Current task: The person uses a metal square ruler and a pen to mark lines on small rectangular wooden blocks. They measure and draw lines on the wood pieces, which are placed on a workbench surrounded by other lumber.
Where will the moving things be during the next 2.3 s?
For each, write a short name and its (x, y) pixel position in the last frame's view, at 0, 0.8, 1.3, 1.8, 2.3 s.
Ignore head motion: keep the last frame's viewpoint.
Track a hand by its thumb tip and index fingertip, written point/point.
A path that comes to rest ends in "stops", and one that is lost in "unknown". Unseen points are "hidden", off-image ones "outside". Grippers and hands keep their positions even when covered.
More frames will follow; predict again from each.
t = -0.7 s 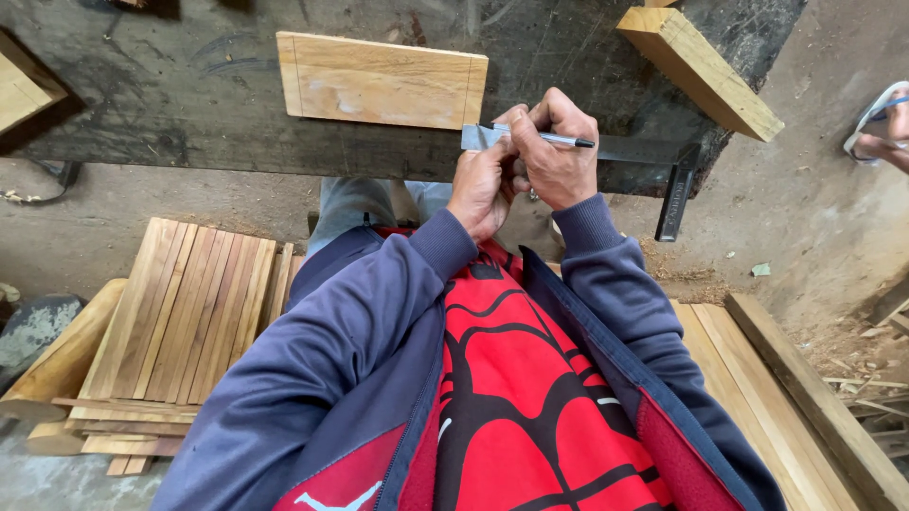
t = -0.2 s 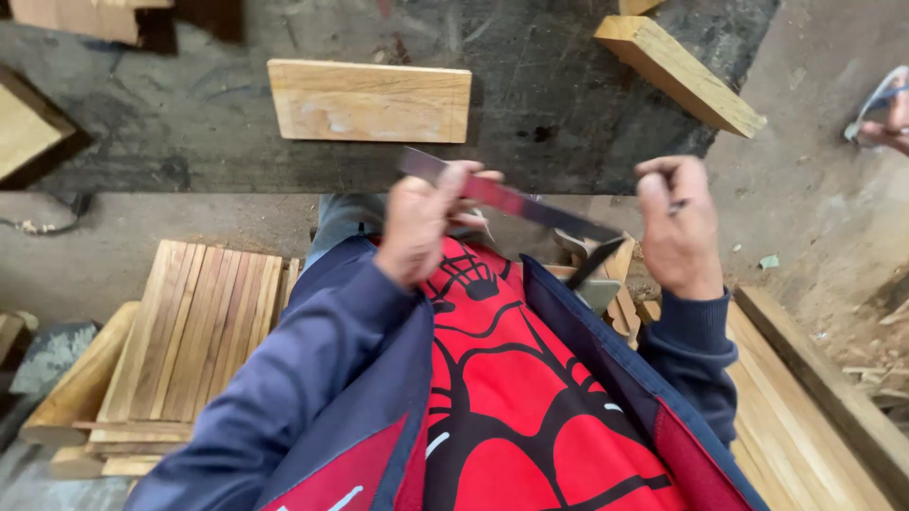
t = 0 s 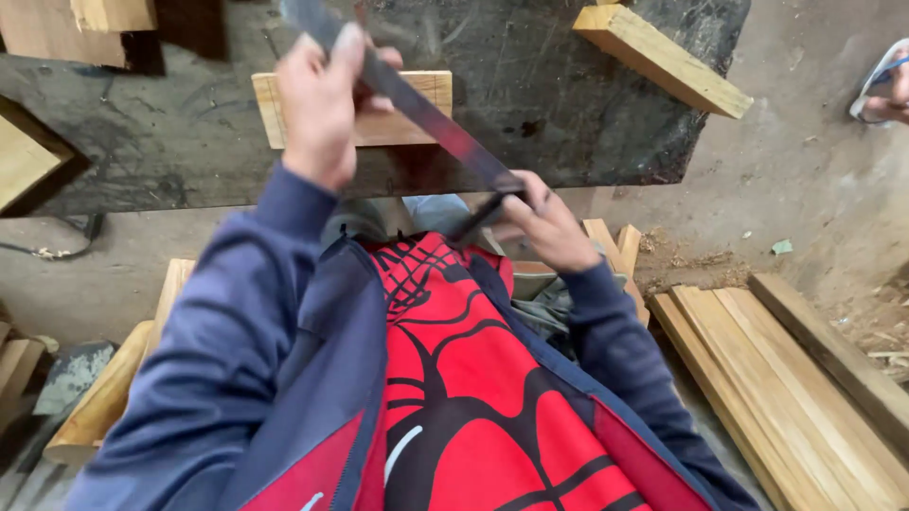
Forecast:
metal try square with black handle: (433, 125) (429, 78) (430, 76) (427, 67) (426, 65)
silver pen with black tip: (601, 186) (461, 178) (462, 179) (530, 136) (467, 119)
left hand: (358, 36)/(359, 52) (415, 160)/(422, 108) (417, 160)/(422, 107) (410, 162)/(417, 118) (406, 168)/(414, 119)
right hand: (508, 196)/(500, 191) (434, 154)/(431, 146) (434, 155)/(430, 147) (528, 103)/(499, 116) (452, 115)/(451, 97)

